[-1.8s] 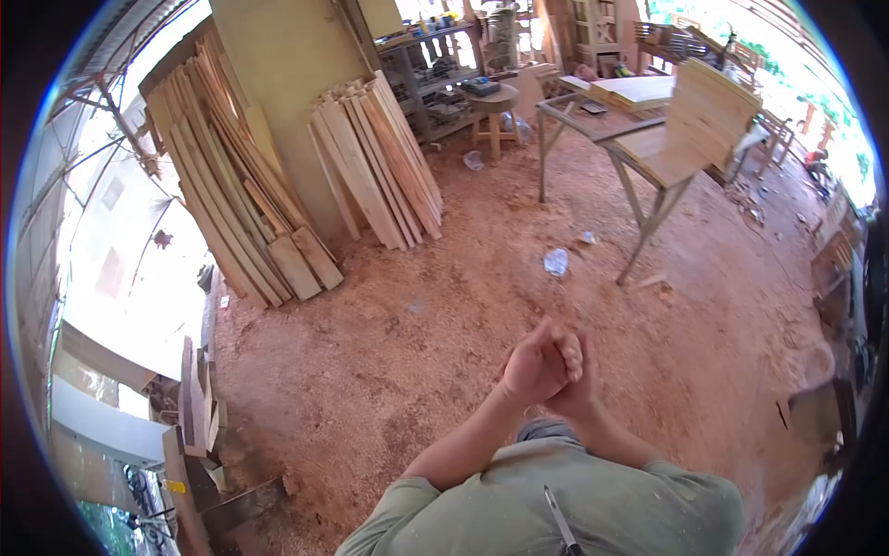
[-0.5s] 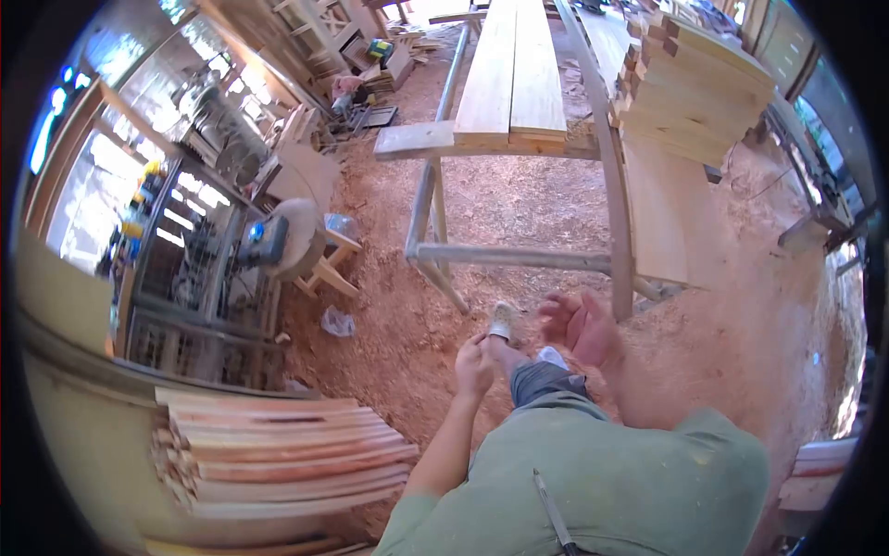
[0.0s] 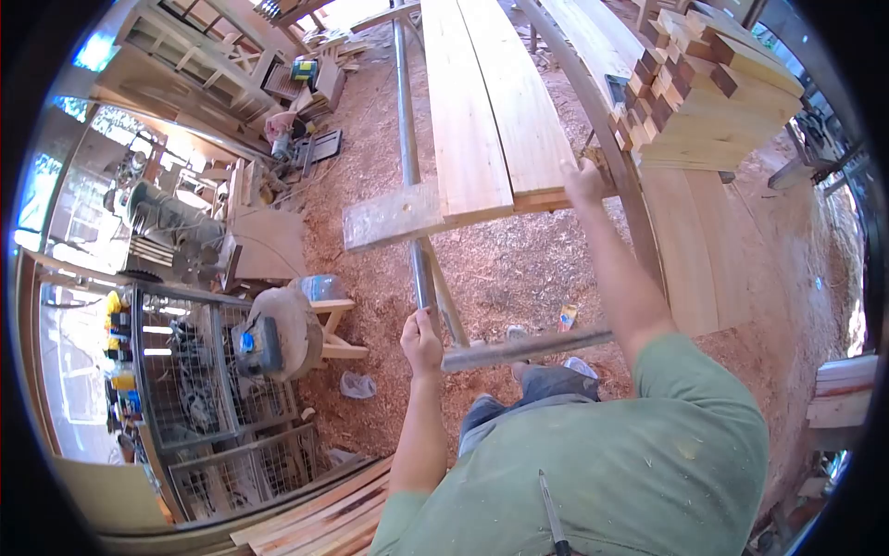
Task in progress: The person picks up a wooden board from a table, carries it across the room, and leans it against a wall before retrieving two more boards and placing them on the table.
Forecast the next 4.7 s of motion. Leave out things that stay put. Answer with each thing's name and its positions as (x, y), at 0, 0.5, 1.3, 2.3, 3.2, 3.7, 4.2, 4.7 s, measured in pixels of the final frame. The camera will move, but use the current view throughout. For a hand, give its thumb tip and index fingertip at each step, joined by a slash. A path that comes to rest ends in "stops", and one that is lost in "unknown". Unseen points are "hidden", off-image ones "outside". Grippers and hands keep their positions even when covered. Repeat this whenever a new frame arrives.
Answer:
pair of long pinkish wooden boards: (456, 90) (460, 83) (457, 84) (453, 79) (443, 123) (436, 171) (474, 314) (522, 414)
left hand: (419, 312)/(430, 312) (448, 211)/(448, 231) (451, 209)/(449, 212) (457, 225)/(453, 213) (440, 291)/(439, 313) (431, 319)/(455, 319) (465, 452)/(484, 442) (495, 397)/(511, 394)
right hand: (568, 159)/(574, 159) (505, 206)/(496, 216) (500, 195)/(494, 202) (497, 222)/(508, 209) (507, 259)/(500, 271) (485, 317)/(484, 318) (520, 470)/(528, 448) (552, 555)/(567, 534)

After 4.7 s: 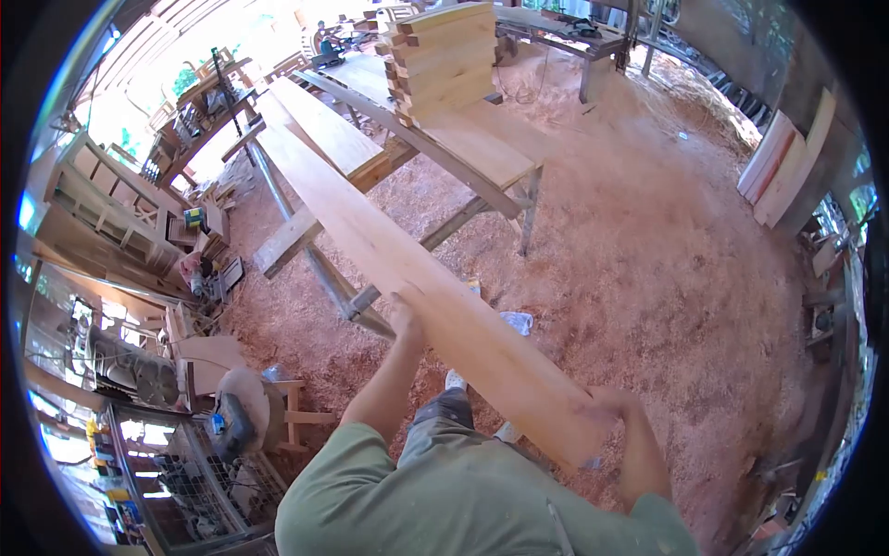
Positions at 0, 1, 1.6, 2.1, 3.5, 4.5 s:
pair of long pinkish wooden boards: (410, 278) (398, 266) (494, 216) (676, 142) (844, 188) (844, 187)
left hand: (393, 293)/(413, 298) (332, 228)/(349, 225) (420, 203)/(443, 189) (657, 96)/(660, 93) (836, 171)/(835, 180) (840, 173)/(838, 176)
right hand: (567, 409)/(571, 391) (498, 326)/(507, 328) (624, 316)/(636, 319) (718, 283)/(725, 286) (830, 232)/(826, 236) (842, 202)/(840, 203)

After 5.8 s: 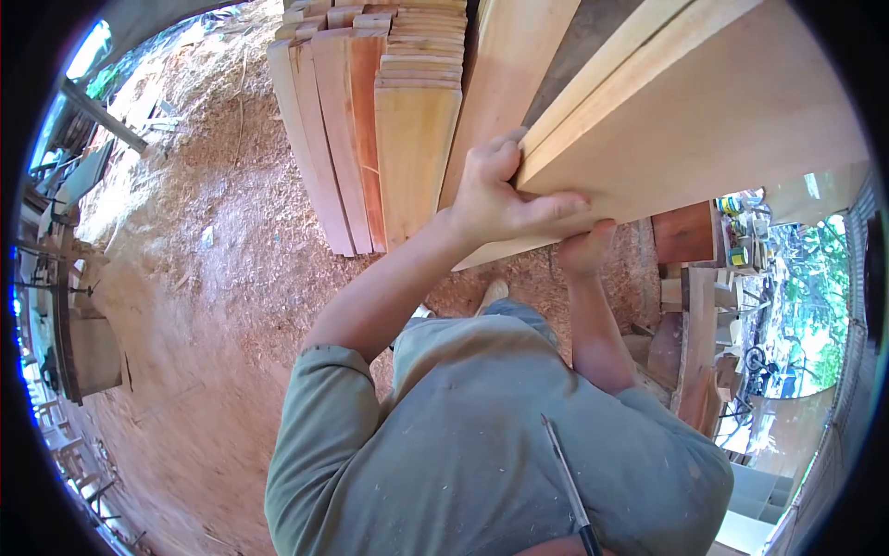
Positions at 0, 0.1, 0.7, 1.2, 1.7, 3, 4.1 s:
pair of long pinkish wooden boards: (639, 139) (637, 137) (590, 21) outside outside (494, 78) hidden
left hand: (573, 205)/(558, 148) (570, 197)/(554, 142) (566, 70)/(546, 42) (528, 15)/(517, 1) (497, 0)/(482, 2) (455, 298)/(441, 308) outside
right hand: (615, 225)/(599, 180) (607, 219)/(595, 178) (619, 76)/(613, 59) (560, 22)/(563, 14) (597, 5)/(641, 9) (501, 135)/(501, 127) outside

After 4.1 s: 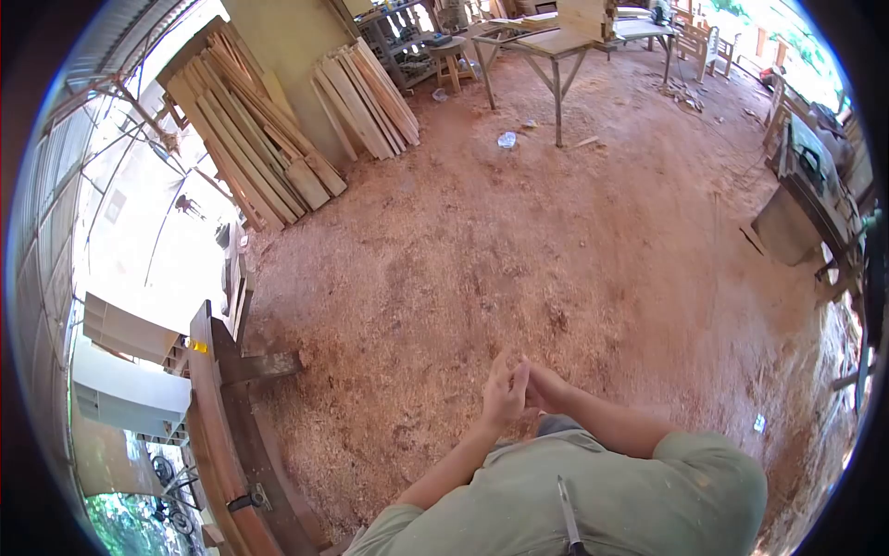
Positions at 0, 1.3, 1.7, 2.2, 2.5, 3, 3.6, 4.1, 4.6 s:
pair of long pale wooden boards: (542, 19) (542, 19) (542, 19) (542, 19) (542, 19) (556, 6) (545, 10) stops
left hand: (523, 368)/(522, 364) (409, 103)/(423, 99) (418, 70)/(426, 69) (479, 43)/(482, 47) (489, 36)/(489, 40) (532, 15)/(534, 23) (513, 23)/(518, 32) stops
right hand: (520, 359)/(504, 376) (410, 91)/(410, 84) (439, 57)/(433, 59) (493, 31)/(485, 31) (523, 22)/(522, 23) (548, 28)/(551, 33) (525, 27)/(528, 32) stops

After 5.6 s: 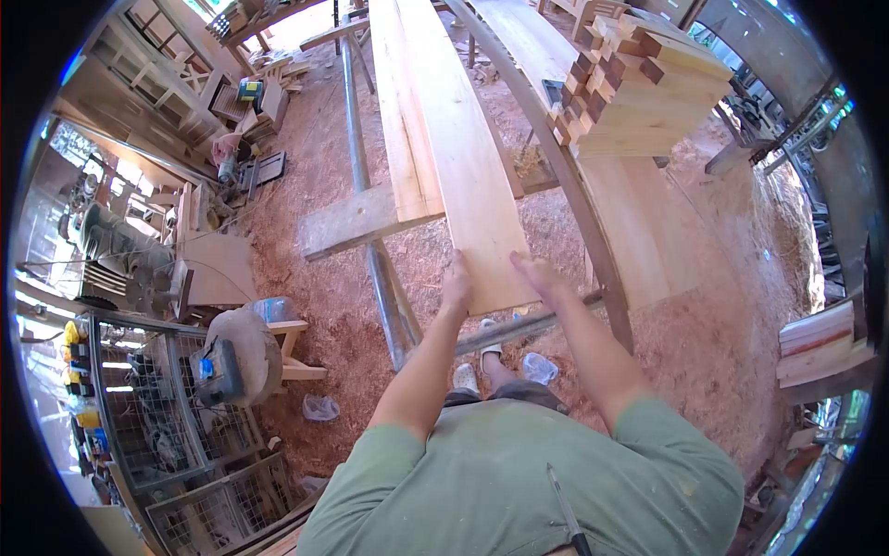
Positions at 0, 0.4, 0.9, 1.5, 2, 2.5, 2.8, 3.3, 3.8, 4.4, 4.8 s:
pair of long pale wooden boards: (458, 132) (467, 178) (520, 277) (552, 339) (528, 314) (548, 323) (620, 322) (772, 312) (841, 325) hidden hidden
left hand: (457, 253)/(467, 260) (481, 338)/(495, 338) (547, 453)/(551, 459) (543, 375)/(542, 378) (529, 401)/(524, 394) (506, 263)/(524, 265) (600, 290)/(610, 279) (807, 326)/(800, 304) (862, 327)/(858, 320) (849, 395)/(845, 392) unknown
right hand: (512, 253)/(507, 259) (531, 295)/(528, 297) (582, 386)/(570, 386) (612, 497)/(607, 493) (573, 410)/(576, 402) (611, 449)/(610, 450) (654, 470)/(655, 472) (724, 452)/(718, 455) (773, 429)/(765, 428) (821, 417)/(819, 414) (831, 428)/(828, 426)

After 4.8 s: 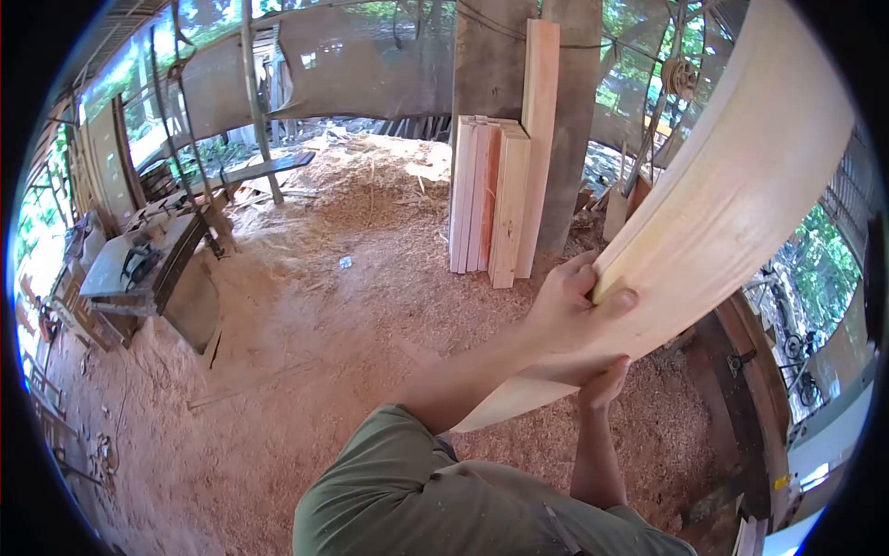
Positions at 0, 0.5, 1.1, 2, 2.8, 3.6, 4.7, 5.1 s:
pair of long pale wooden boards: (667, 264) (647, 187) (621, 139) (570, 134) (548, 106) (536, 110) (517, 177) (517, 177)
left hand: (631, 294)/(618, 264) (615, 176)/(607, 169) (610, 134)/(601, 128) (563, 134)/(556, 129) (545, 126)/(538, 124) (534, 123)/(530, 125) (538, 301)/(542, 302) (555, 340)/(561, 342)
right hand: (629, 358)/(620, 335) (629, 250)/(626, 245) (624, 170)/(619, 169) (570, 166)/(565, 166) (551, 138)/(552, 135) (545, 135)/(547, 132) (557, 226)/(556, 229) (540, 255)/(540, 258)

